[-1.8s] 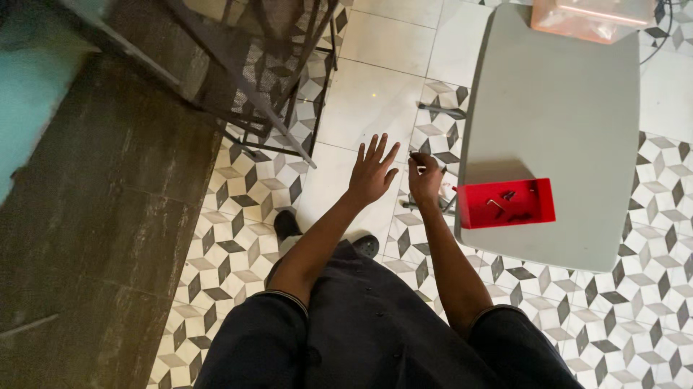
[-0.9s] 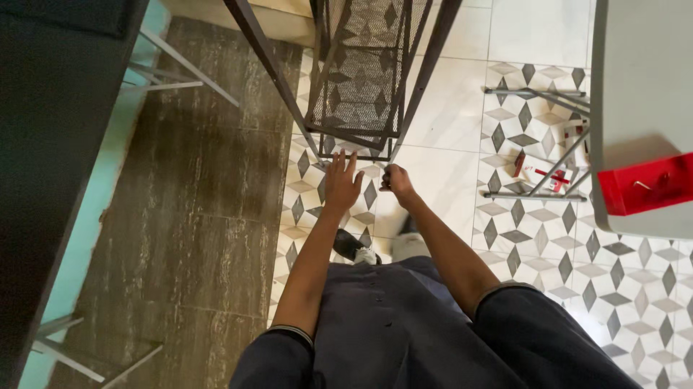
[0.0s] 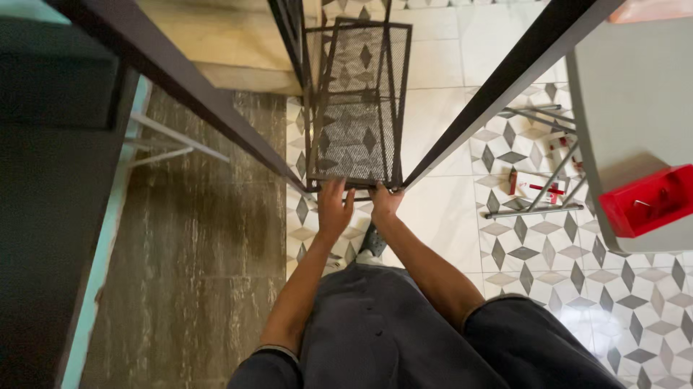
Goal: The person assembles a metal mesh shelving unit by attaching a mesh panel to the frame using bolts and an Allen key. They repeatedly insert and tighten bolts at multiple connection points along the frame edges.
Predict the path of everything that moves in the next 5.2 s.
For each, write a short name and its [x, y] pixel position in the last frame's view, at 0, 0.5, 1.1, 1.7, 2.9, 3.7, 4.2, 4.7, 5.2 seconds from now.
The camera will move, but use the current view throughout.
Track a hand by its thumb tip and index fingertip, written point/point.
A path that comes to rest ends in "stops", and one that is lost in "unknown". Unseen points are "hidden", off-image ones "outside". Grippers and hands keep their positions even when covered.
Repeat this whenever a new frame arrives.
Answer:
black metal mesh shelf panel: [357, 102] [353, 89] [355, 97] [353, 98] [352, 98] [355, 98] [355, 102] [351, 91] [354, 78]
small black bolt: hidden hidden [412, 193] [418, 181] stops
left hand: [353, 191]/[345, 178] [337, 157]/[352, 158] [381, 142]/[388, 142] [378, 132]/[382, 134] [376, 137]/[380, 139] [379, 139]/[387, 140] [380, 151]/[388, 155] [378, 151]/[393, 152] [376, 153]/[392, 136]
right hand: [378, 180]/[392, 178] [373, 167]/[383, 169] [418, 200]/[408, 196] [419, 189]/[423, 190] [413, 181]/[420, 190] [413, 177]/[421, 184] stops

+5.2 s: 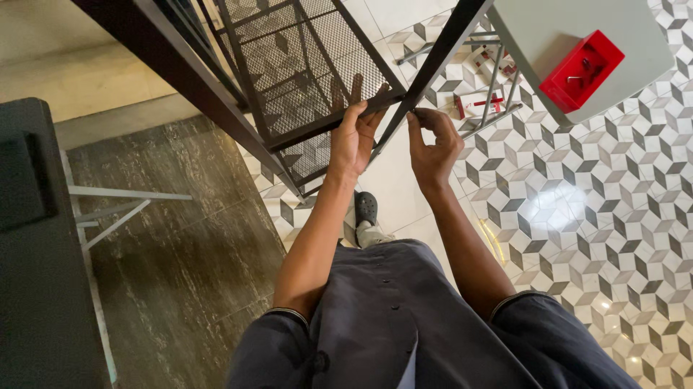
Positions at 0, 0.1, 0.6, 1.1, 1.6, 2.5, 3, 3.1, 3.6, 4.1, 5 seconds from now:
left hand: [363, 105]/[368, 85] [363, 105]/[369, 88] [362, 102]/[372, 98] [363, 104]/[375, 100] [365, 105]/[375, 100] [364, 108]/[376, 101] [365, 110]/[379, 103] [365, 109]/[379, 103] [366, 110]/[378, 101] [367, 112]/[378, 106] [367, 112]/[380, 107]
right hand: [412, 113]/[418, 111] [412, 113]/[418, 112] [412, 113]/[418, 112] [411, 112]/[417, 111] [413, 113]/[417, 116] [413, 113]/[414, 119] [410, 114]/[408, 124] [411, 113]/[406, 127] [408, 116]/[406, 133] stops

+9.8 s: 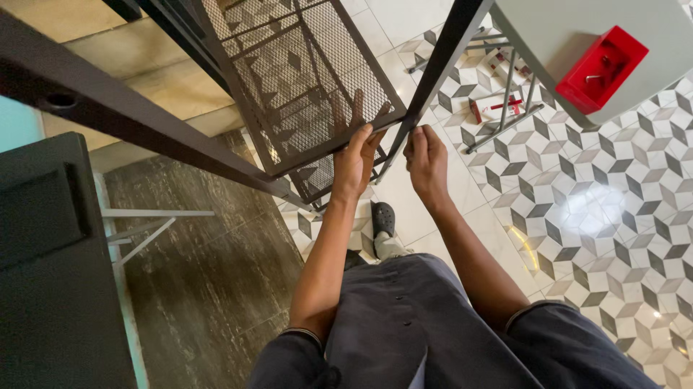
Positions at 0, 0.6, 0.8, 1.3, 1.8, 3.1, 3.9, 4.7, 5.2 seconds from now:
black metal mesh shelf panel: [300, 68] [301, 71] [304, 74] [313, 78] [319, 79] [314, 62] stops
small black bolt: hidden hidden hidden hidden hidden hidden hidden [630, 52] outside
left hand: [367, 127]/[376, 122] [364, 126]/[373, 114] [363, 131]/[364, 107] [365, 138]/[377, 126] [360, 145]/[379, 138] [499, 178]/[498, 151] [575, 113]/[582, 86] [573, 50]/[573, 22] [515, 11]/outside
right hand: [418, 128]/[411, 143] [415, 131]/[409, 146] [417, 136]/[411, 150] [421, 144]/[417, 157] [424, 155]/[419, 167] [537, 173]/[529, 180] [606, 105]/[606, 102] [622, 54]/[630, 52] outside

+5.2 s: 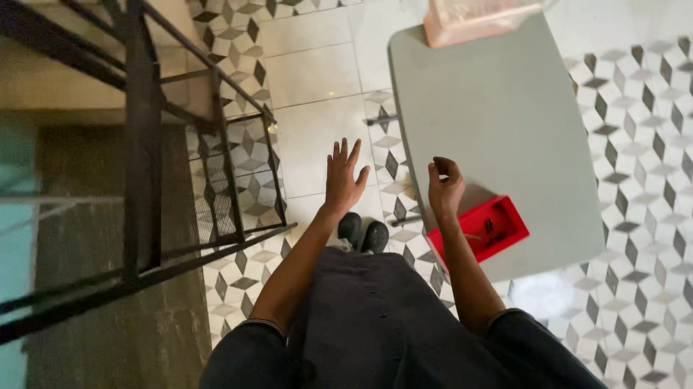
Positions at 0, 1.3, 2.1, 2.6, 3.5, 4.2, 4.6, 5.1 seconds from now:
black metal mesh shelf panel: [143, 151] [143, 151] [143, 151] [143, 151] [143, 151] [150, 123] [108, 102] [71, 70]
small black bolt: [435, 161] outside outside outside [94, 11] [44, 3] outside outside
left hand: [368, 165]/[358, 136] [228, 6]/outside outside outside outside [142, 51]/[152, 64] [79, 30]/[80, 43] outside
right hand: [433, 160]/[436, 156] outside outside outside [92, 8]/[95, 11] [48, 3]/[51, 0] outside outside

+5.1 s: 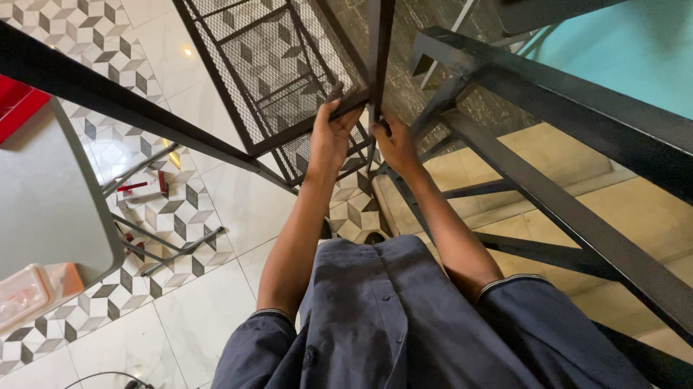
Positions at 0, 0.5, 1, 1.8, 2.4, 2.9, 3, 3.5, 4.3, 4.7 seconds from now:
black metal mesh shelf panel: [273, 52] [272, 51] [259, 46] [272, 37] [287, 43] [280, 35] [278, 31] [280, 29] [273, 26] [275, 24]
small black bolt: [384, 126] [385, 104] [394, 115] [373, 108] [367, 103] [366, 101] [365, 102] [365, 101] [361, 105] [361, 105]
right hand: [375, 122]/[373, 113] [391, 110]/[383, 100] [394, 120]/[398, 115] [371, 113]/[377, 110] [366, 106]/[373, 107] [363, 103]/[369, 107] [361, 104]/[368, 107] [359, 103]/[369, 105] [355, 108]/[367, 110] [356, 108]/[362, 110]

